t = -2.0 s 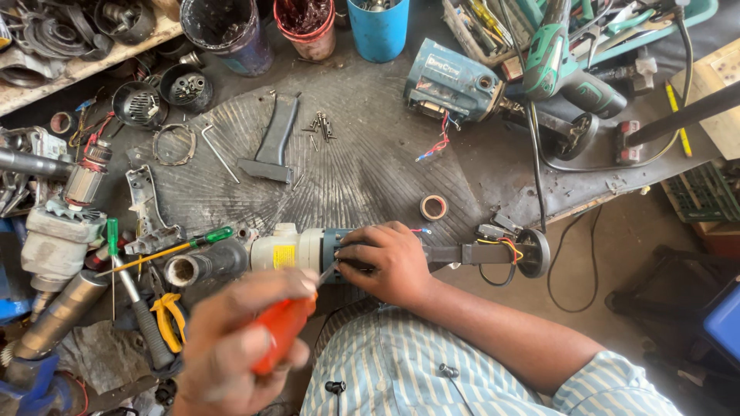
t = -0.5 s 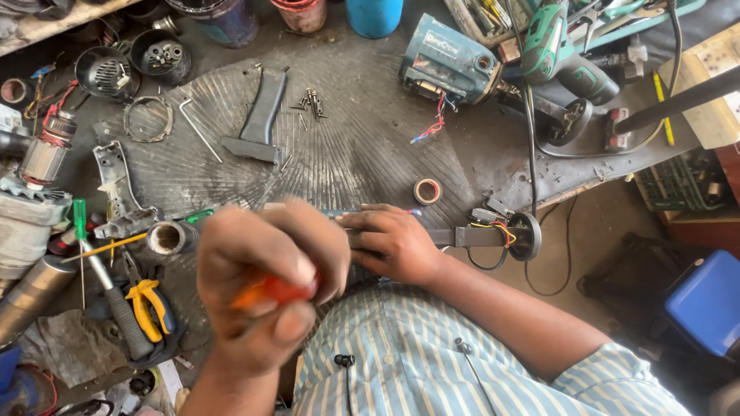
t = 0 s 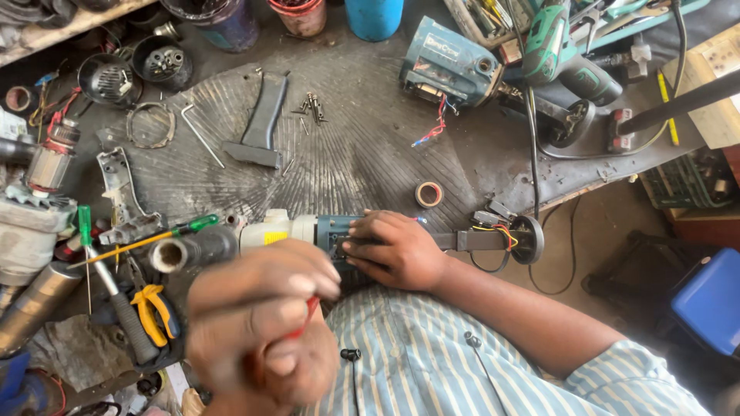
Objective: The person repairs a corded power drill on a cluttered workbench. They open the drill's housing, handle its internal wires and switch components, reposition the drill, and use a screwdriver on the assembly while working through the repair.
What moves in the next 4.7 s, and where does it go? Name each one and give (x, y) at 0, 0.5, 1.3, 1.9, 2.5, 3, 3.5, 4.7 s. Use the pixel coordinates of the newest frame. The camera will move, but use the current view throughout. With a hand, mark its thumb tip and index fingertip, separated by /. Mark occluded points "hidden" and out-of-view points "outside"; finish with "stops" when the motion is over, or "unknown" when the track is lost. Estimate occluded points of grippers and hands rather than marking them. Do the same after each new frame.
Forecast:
red-handled screwdriver: (298, 324) (309, 263) (289, 360) (250, 291) (298, 280) (323, 275) (261, 349) (315, 323)
left hand: (278, 347)/(292, 304) (270, 290)/(290, 280) (276, 358)/(308, 344) (293, 305)/(310, 290) (312, 370)/(330, 355) (228, 383)/(262, 381) (252, 357)/(278, 310) (318, 350)/(336, 291)
right hand: (355, 265)/(345, 250) (354, 267)/(345, 252) (352, 269)/(344, 253) (354, 263)/(345, 247) (352, 270)/(345, 256) (352, 269)/(346, 255) (362, 262)/(362, 231) (376, 259)/(381, 245)

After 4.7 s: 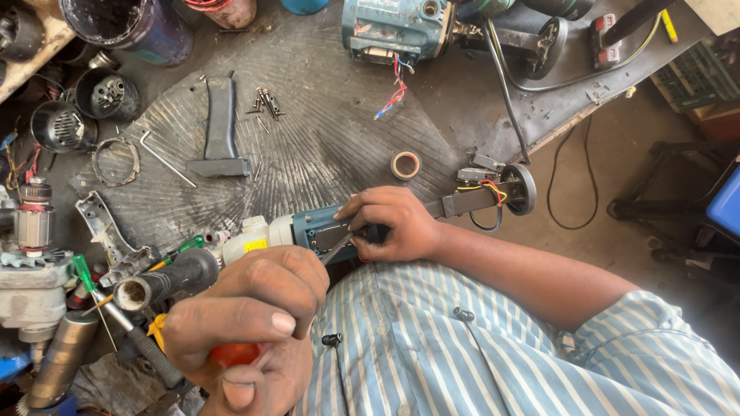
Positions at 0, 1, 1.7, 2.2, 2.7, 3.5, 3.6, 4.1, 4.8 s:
red-handled screwdriver: (238, 352) (418, 277) (391, 309) (368, 334) (362, 260) hidden hidden hidden hidden
left hand: (235, 386)/(267, 309) (425, 257)/(425, 257) (470, 284)/(452, 291) (456, 323)/(434, 317) (396, 296)/(396, 294) (430, 235)/(438, 243) (424, 266)/(427, 268) (417, 307)/(418, 299) (425, 272)/(432, 269)
right hand: (359, 243)/(360, 229) (374, 265)/(366, 240) (379, 265)/(369, 244) (370, 260)/(359, 242) (361, 242)/(351, 228) (370, 240)/(358, 216) (366, 239)/(354, 216) (358, 235)/(348, 211) (363, 238)/(354, 213)

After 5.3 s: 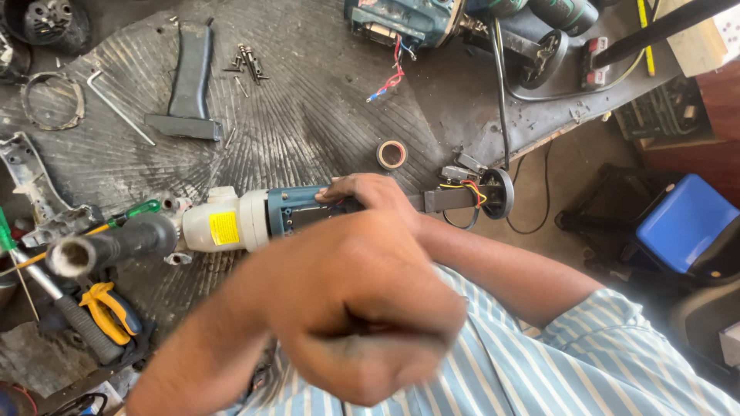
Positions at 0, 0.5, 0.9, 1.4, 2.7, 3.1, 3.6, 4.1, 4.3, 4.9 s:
blue and grey corded drill with side handle: (275, 215) (273, 204) (274, 204) (280, 219) (289, 215) (282, 211) (283, 197) (269, 209) stops
trigger switch with yellow and red wires: (460, 173) (460, 173) (460, 173) (460, 173) (460, 173) (460, 173) (460, 173) (426, 140) (415, 176) (359, 245)
left hand: (438, 324)/(433, 327) (380, 298)/(378, 309) (352, 298)/(350, 289) (76, 287)/(38, 259) (159, 269)/(148, 281) (217, 320)/(199, 319) (222, 309)/(231, 302) (206, 333)/(221, 331) (267, 323)/(280, 308) (334, 247)/(379, 241)
right hand: (335, 229)/(327, 192) (337, 240)/(330, 193) (337, 244)/(331, 192) (369, 248)/(364, 172) (432, 193)/(426, 201) (426, 185)/(413, 180) (408, 160)/(419, 181) (453, 173)/(449, 167) (449, 223)/(443, 215) (409, 301)/(406, 288)

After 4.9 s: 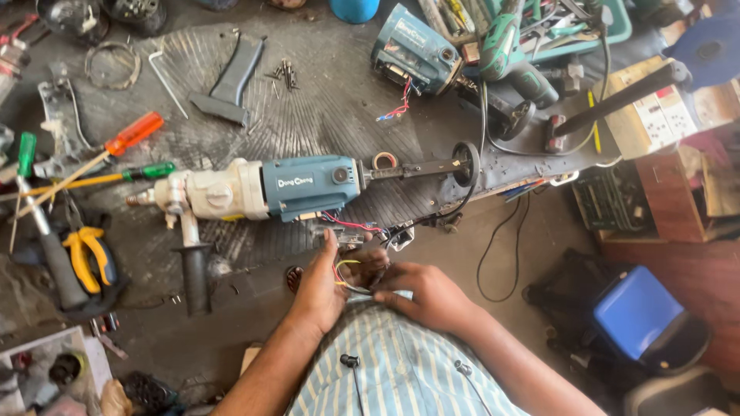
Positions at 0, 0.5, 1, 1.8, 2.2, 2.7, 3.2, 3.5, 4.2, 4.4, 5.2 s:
trigger switch with yellow and red wires: (345, 239) (354, 262) (339, 265) (299, 254) (310, 245) (320, 244) (313, 247) (320, 252) (324, 252) (324, 255) (332, 264)
left hand: (323, 235)/(363, 240) (350, 263)/(371, 286) (350, 276)/(333, 244) (315, 273)/(318, 248) (329, 265)/(326, 242) (340, 257)/(332, 238) (337, 261)/(313, 234) (348, 267)/(316, 238) (346, 267)/(315, 235) (346, 270)/(313, 237) (350, 286)/(322, 250)
right hand: (381, 295)/(380, 285) (378, 282)/(369, 256) (368, 274)/(367, 263) (378, 254)/(382, 244) (362, 238)/(359, 230) (362, 250)/(349, 237) (348, 249)/(345, 241) (347, 255)/(344, 245) (361, 256)/(357, 246) (370, 255)/(365, 247) (363, 266)/(357, 260)

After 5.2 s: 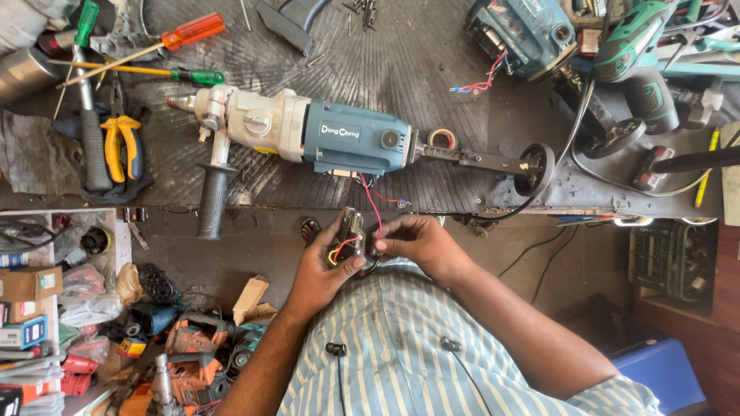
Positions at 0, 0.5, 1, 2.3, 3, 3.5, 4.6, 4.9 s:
trigger switch with yellow and red wires: (351, 232) (327, 228) (354, 241) (479, 66) (474, 71) stops
roll of black electrical tape: (442, 141) (442, 141) (442, 141) (448, 128) (344, 262) (338, 290) (360, 240) (365, 240)
left hand: (362, 261)/(346, 214) (344, 251)/(323, 213) (376, 256)/(357, 238) (283, 201)/(290, 193) (305, 266)/(317, 246) (313, 281)/(322, 275) (366, 257)/(371, 239) (378, 255)/(381, 237)
right hand: (383, 244)/(379, 236) (379, 257)/(376, 239) (407, 245)/(415, 219) (457, 121)/(458, 114) (362, 267)/(372, 254) (352, 292)/(362, 286) (416, 262)/(422, 257) (396, 259)/(408, 254)

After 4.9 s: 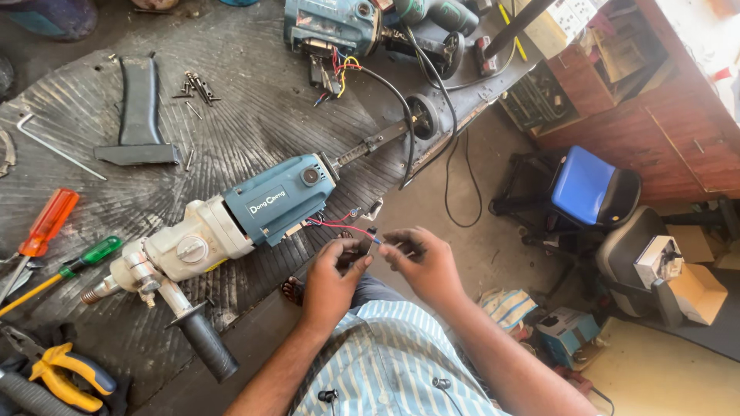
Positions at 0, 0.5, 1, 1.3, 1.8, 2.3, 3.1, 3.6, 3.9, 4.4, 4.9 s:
roll of black electrical tape: (349, 257) (347, 259) (348, 260) (349, 267) (374, 223) (369, 250) (369, 242) (361, 256) (353, 257) (364, 238) (357, 264)
left hand: (369, 258)/(358, 244) (363, 263)/(356, 247) (362, 267)/(356, 250) (366, 274)/(359, 262) (377, 232)/(382, 213) (362, 271)/(372, 232) (382, 242)/(379, 221) (356, 249)/(374, 236) (353, 266)/(360, 234) (377, 241)/(371, 221) (362, 271)/(365, 241)
right hand: (384, 249)/(387, 239) (379, 250)/(384, 240) (379, 247)/(377, 238) (379, 247)/(380, 242) (380, 248)/(388, 248) (382, 247)/(388, 246) (377, 253)/(385, 252) (382, 244)/(383, 246) (377, 245)/(379, 246) (376, 254)/(384, 251) (378, 253)/(380, 254)

